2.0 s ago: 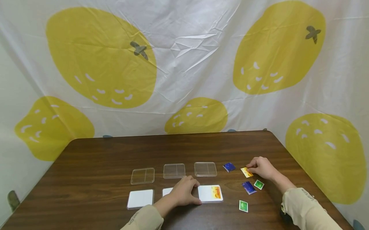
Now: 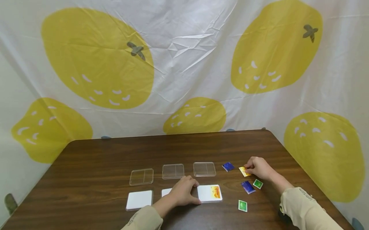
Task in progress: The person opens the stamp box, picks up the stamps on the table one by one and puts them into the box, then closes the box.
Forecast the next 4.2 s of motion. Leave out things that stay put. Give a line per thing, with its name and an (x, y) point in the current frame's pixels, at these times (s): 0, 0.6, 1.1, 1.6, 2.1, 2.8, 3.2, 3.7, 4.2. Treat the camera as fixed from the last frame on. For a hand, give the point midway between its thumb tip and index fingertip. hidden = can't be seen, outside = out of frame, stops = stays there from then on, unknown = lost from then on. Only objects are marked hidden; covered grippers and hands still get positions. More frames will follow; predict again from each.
yellow-orange stamp: (245, 171) (245, 171) (246, 170) (244, 169) (245, 170) (235, 171) (223, 180) (208, 190) (206, 192)
right hand: (243, 166) (244, 167) (246, 166) (246, 164) (246, 163) (238, 164) (226, 171) (212, 180) (210, 183)

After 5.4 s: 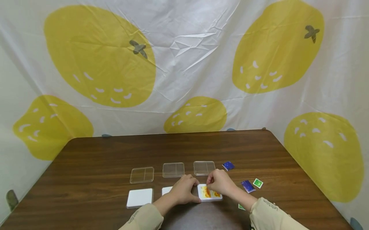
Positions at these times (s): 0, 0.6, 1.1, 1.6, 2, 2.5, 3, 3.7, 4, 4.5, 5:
green stamp with white border: (242, 207) (242, 207) (242, 207) (242, 207) (242, 207) (243, 205) (242, 205) (242, 204) (241, 205) (240, 204) (236, 202)
left hand: (201, 189) (188, 188) (169, 191) stops
right hand: (209, 182) (211, 182) (221, 184) (229, 187) (238, 193) (242, 198) (242, 200) (242, 197) (242, 198) (241, 196) (239, 193)

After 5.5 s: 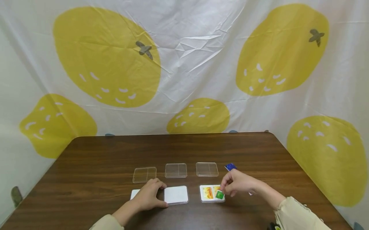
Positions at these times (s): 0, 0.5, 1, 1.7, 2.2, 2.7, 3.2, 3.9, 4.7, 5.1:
green stamp with white border: (220, 195) (194, 194) (182, 193) stops
right hand: (224, 187) (198, 186) (187, 185) (184, 184) (185, 185) (189, 180) (219, 175) (261, 179) (260, 183) (259, 183)

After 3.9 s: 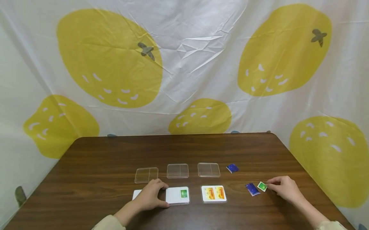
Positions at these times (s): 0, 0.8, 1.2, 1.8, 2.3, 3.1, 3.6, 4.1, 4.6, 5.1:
green stamp with white border: (262, 187) (262, 187) (262, 187) (262, 186) (262, 185) (256, 181) (247, 179) (231, 178) (209, 181) (195, 183)
right hand: (263, 180) (262, 183) (261, 184) (264, 183) (266, 182) (260, 177) (250, 176) (235, 174) (215, 176) (201, 178)

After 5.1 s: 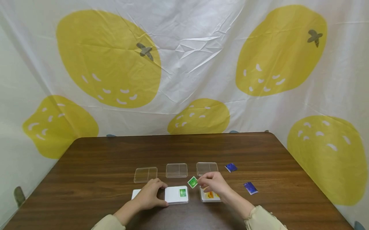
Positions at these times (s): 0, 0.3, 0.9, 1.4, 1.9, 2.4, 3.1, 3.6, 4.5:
green stamp with white border: (193, 182) (191, 184) (182, 184) (177, 184) (176, 184) (173, 187) (172, 190) stops
right hand: (200, 177) (197, 179) (188, 181) (184, 181) (183, 182) (180, 182) (179, 184) (180, 185) (176, 183)

